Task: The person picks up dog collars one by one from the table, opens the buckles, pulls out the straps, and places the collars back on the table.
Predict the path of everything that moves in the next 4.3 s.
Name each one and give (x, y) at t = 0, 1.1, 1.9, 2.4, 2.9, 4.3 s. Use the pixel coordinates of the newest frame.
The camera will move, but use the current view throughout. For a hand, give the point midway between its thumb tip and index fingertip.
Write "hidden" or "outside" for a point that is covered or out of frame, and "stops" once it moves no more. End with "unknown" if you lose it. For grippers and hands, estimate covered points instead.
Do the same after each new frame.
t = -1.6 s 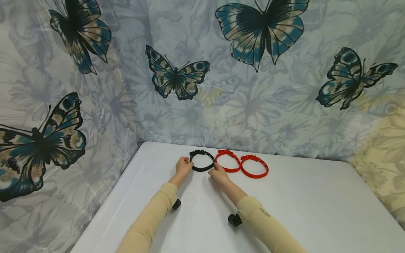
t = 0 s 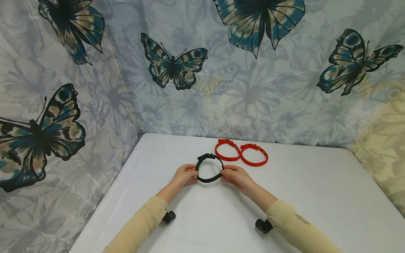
black dog collar: (209, 168) (226, 194) (227, 200) stops
left hand: (203, 171) (218, 200) (218, 203) (219, 203) stops
right hand: (228, 169) (245, 201) (246, 204) (247, 202) (248, 204) (245, 201)

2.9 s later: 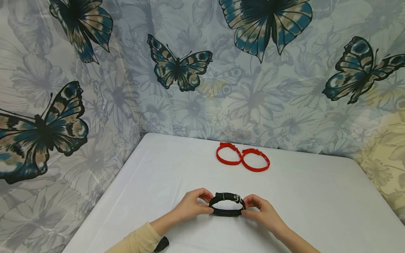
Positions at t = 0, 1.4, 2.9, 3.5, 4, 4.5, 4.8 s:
left hand: (219, 206) (220, 205) (227, 202) (231, 201) stops
right hand: (247, 208) (244, 205) (238, 200) (238, 201) (237, 202) (234, 202) (234, 202)

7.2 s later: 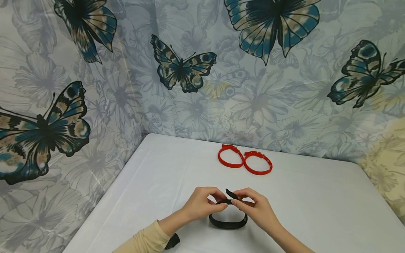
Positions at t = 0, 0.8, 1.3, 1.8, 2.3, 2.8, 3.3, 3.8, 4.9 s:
left hand: (232, 205) (229, 197) (229, 196) (232, 195) (235, 198) (235, 200) (236, 201) (236, 199) (231, 194)
right hand: (238, 199) (240, 187) (240, 186) (238, 187) (236, 189) (237, 190) (237, 190) (240, 189) (240, 205)

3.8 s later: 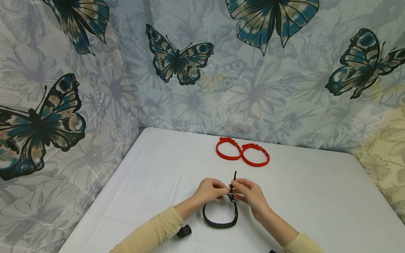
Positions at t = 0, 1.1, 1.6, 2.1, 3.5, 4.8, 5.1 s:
black dog collar: (220, 209) (221, 207) (222, 208) (226, 210) (230, 211) (233, 213) (234, 214)
left hand: (234, 192) (229, 187) (229, 188) (227, 193) (225, 195) stops
right hand: (238, 182) (238, 198) (238, 197) (239, 196) (238, 194) stops

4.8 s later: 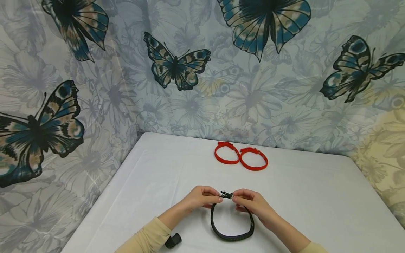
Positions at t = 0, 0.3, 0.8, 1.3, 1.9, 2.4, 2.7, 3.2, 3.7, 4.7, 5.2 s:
black dog collar: (232, 217) (232, 218) (232, 218) (233, 219) (234, 219) (235, 215) (233, 209) (233, 193) (239, 179) stops
left hand: (226, 199) (227, 200) (226, 199) (226, 198) (224, 197) (220, 193) (213, 186) (203, 170) (201, 166) (195, 172) (194, 176)
right hand: (237, 197) (236, 197) (238, 197) (239, 196) (240, 194) (248, 192) (255, 188) (274, 178) (286, 176) (289, 190) (289, 191)

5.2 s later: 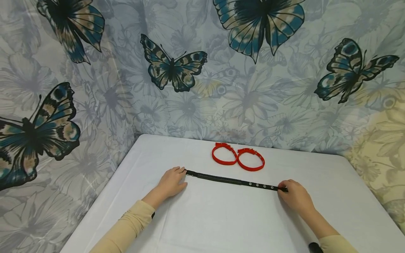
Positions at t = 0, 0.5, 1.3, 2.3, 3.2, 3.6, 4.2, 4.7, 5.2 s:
red dog collar: (224, 154) (224, 154) (224, 154) (225, 154) (223, 156) (222, 157) (222, 164) (224, 174) (223, 184)
left hand: (192, 177) (197, 174) (216, 161) (220, 154) (218, 155) (217, 156) (217, 165) (217, 179) (216, 190)
right hand: (285, 191) (277, 185) (250, 167) (242, 164) (241, 163) (240, 162) (242, 170) (242, 182) (241, 193)

